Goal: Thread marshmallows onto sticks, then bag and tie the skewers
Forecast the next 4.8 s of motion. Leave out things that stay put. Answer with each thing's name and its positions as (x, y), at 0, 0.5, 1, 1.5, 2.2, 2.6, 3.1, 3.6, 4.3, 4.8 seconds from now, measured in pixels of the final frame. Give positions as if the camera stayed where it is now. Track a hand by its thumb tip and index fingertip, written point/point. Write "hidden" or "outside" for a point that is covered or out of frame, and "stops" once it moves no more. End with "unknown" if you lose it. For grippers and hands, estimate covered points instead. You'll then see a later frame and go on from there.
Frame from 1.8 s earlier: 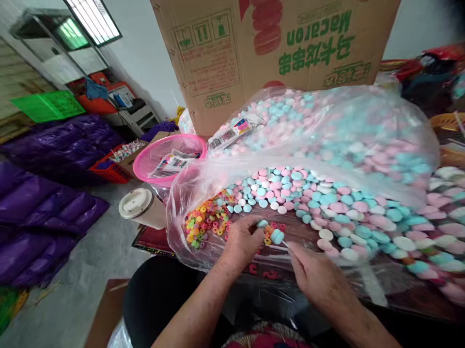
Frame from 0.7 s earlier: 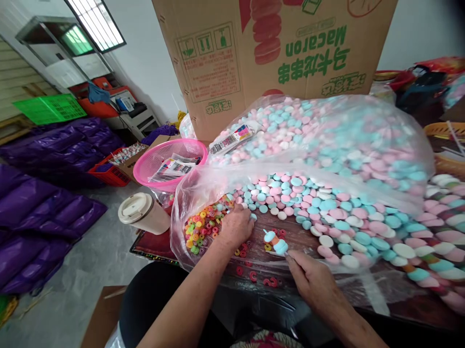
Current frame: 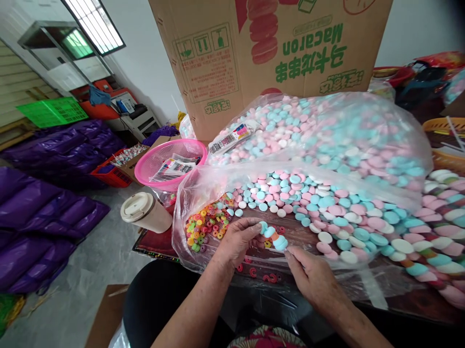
marshmallow skewer with blue marshmallows: (276, 240) (279, 244) (282, 244) (271, 233) (273, 242) (284, 236) (269, 248) stops
left hand: (261, 224)/(262, 223) (269, 228)/(269, 226) (277, 237)/(285, 231) (254, 217)/(254, 210) (272, 224)/(275, 234) (250, 228)/(248, 218) (236, 242)/(237, 244) (252, 238)/(250, 235) (253, 239)/(250, 237) (254, 234)/(253, 237)
right hand: (289, 252)/(287, 266) (292, 260)/(285, 266) (288, 258)/(279, 262) (289, 250)/(283, 258) (284, 261)/(271, 252) (293, 249)/(289, 257) (281, 261)/(281, 273) (284, 265)/(280, 271) (281, 264)/(274, 266) (280, 262)/(274, 269)

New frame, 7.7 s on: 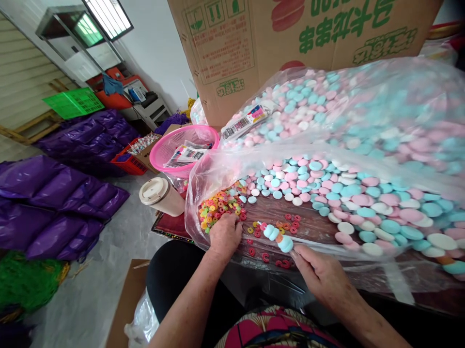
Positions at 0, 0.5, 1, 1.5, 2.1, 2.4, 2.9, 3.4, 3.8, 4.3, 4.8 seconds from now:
marshmallow skewer with blue marshmallows: (280, 239) (282, 238) (279, 238) (280, 238) (283, 239) (282, 239) (282, 238) (285, 236) (311, 222) (345, 206) (294, 197)
small white marshmallow: hidden hidden hidden hidden hidden hidden hidden hidden hidden (283, 204) (272, 213)
left hand: (240, 223)/(240, 224) (244, 218)/(247, 215) (255, 216)/(253, 213) (262, 225)/(266, 222) (262, 228)/(271, 229) (264, 234)/(271, 225) (264, 236)/(272, 223) (269, 229)/(277, 227) (281, 205)/(285, 203) (285, 204)/(286, 203) (275, 214)/(273, 208)
right hand: (295, 255)/(297, 269) (293, 254)/(295, 267) (293, 253)/(295, 267) (292, 253)/(294, 267) (297, 254)/(295, 264) (296, 253)/(294, 263) (296, 253)/(295, 264) (301, 250)/(294, 253) (318, 240)/(317, 256) (338, 219)/(336, 235) (305, 208)/(295, 206)

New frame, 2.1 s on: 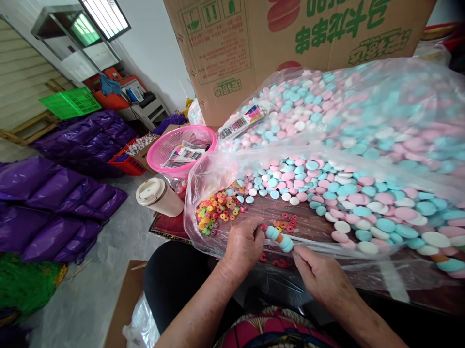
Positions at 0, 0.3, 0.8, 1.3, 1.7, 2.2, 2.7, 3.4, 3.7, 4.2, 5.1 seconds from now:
marshmallow skewer with blue marshmallows: (280, 239) (279, 239) (279, 238) (281, 236) (308, 222) (340, 206) (291, 197) (283, 207) (292, 200) (285, 202) (286, 232)
small white marshmallow: hidden hidden hidden hidden hidden (280, 204) (269, 213) (276, 216) (271, 215) (275, 217) (265, 213)
small pink marshmallow: hidden hidden hidden hidden hidden hidden hidden (289, 222) (290, 220) (275, 214) (268, 216)
left hand: (259, 228)/(268, 230) (261, 234)/(269, 225) (262, 236)/(270, 224) (266, 229)/(274, 227) (278, 205)/(282, 203) (282, 204)/(283, 204) (272, 214)/(270, 209) (287, 217)/(284, 212) (279, 213)/(275, 212) (280, 217)/(277, 213) (264, 222)/(268, 212)
right hand: (294, 254)/(292, 264) (293, 253)/(291, 263) (293, 253)/(292, 264) (298, 250)/(291, 253) (314, 240)/(313, 256) (333, 219)/(332, 235) (302, 208)/(293, 207) (286, 224)/(281, 219) (289, 219)/(286, 223) (294, 220)/(288, 225) (307, 250)/(297, 243)

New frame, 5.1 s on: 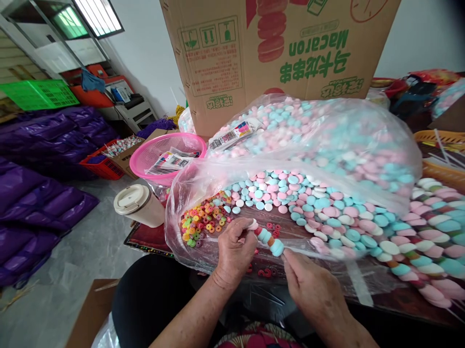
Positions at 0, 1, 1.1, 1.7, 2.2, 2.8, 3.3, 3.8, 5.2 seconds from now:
marshmallow skewer with blue marshmallows: (271, 243) (255, 240) (257, 241) hidden hidden hidden hidden hidden hidden
white skewer stick with blue and white marshmallows: hidden hidden hidden (285, 245) (285, 245) (269, 255) (269, 257) (267, 219) (248, 228)
plain white stick: hidden hidden hidden hidden hidden (276, 258) (277, 259) (270, 215) (259, 216)
small pink marshmallow: (255, 227) (245, 226) (248, 225) hidden hidden hidden hidden hidden hidden
left hand: (251, 233)/(255, 223) (258, 217)/(252, 226) (260, 218)/(252, 224) (229, 208)/(225, 210) (243, 245)/(245, 244) (240, 254)/(247, 255) (240, 257)/(247, 257) (222, 239)/(228, 237) (247, 253)/(249, 254)
right hand: (290, 260)/(280, 254) (269, 264)/(262, 257) (266, 264)/(261, 251) unknown

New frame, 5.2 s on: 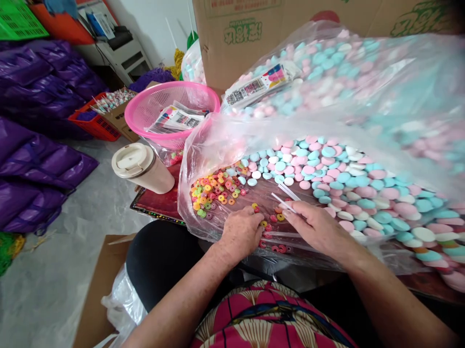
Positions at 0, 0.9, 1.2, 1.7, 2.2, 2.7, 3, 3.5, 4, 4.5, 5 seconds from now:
white skewer stick with blue and white marshmallows: (285, 204) (268, 184) (307, 193) (321, 205) (318, 215) (315, 224) (291, 218) (285, 220) (270, 217) (287, 212) (276, 231)
white marshmallow: hidden hidden (283, 191) (278, 198) (272, 206) (274, 208) (263, 203) (265, 206) (271, 210) (286, 209) (274, 226)
left hand: (262, 226)/(262, 226) (258, 200)/(261, 200) (272, 185)/(269, 192) (277, 192)/(270, 188) (280, 209)/(276, 202) (282, 218)/(279, 207) (270, 207)/(265, 204) (269, 211)/(269, 204) (269, 215)/(275, 208) (252, 206)/(253, 194) (229, 200)/(232, 198)
right hand: (286, 211)/(281, 215) (266, 194)/(266, 198) (282, 196)/(276, 195) (280, 200)/(274, 200) unknown

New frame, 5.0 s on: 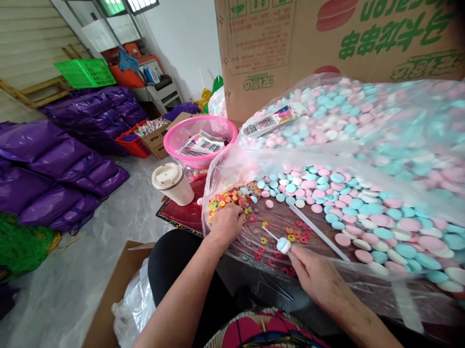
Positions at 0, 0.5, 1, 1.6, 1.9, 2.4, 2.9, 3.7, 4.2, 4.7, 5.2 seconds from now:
white skewer stick with blue and white marshmallows: (283, 245) (280, 243) (282, 246) (277, 240) (279, 248) (280, 242) (281, 246) (292, 232) (302, 204) (314, 216) (308, 217)
white marshmallow: (285, 246) (282, 245) (284, 248) (279, 242) (282, 250) (282, 245) (283, 248) (293, 235) (304, 206) (315, 221) (308, 223)
left hand: (243, 217)/(245, 215) (246, 218)/(247, 218) (239, 216)/(243, 217) (257, 223)/(257, 219) (264, 231)/(262, 229) (244, 220)/(245, 221) (251, 223)/(251, 223) (285, 229)/(292, 226) (272, 208)/(276, 209) (306, 219)/(306, 222) (300, 224)/(309, 221)
right hand: (292, 253)/(293, 266) (289, 252)/(287, 263) (292, 255)/(291, 266) (288, 251)/(283, 254) (300, 262)/(287, 259) (288, 250)/(295, 268) (290, 254)/(291, 268) (302, 239)/(292, 240) (312, 210)/(308, 209) (312, 226)/(304, 234) (305, 229)/(297, 226)

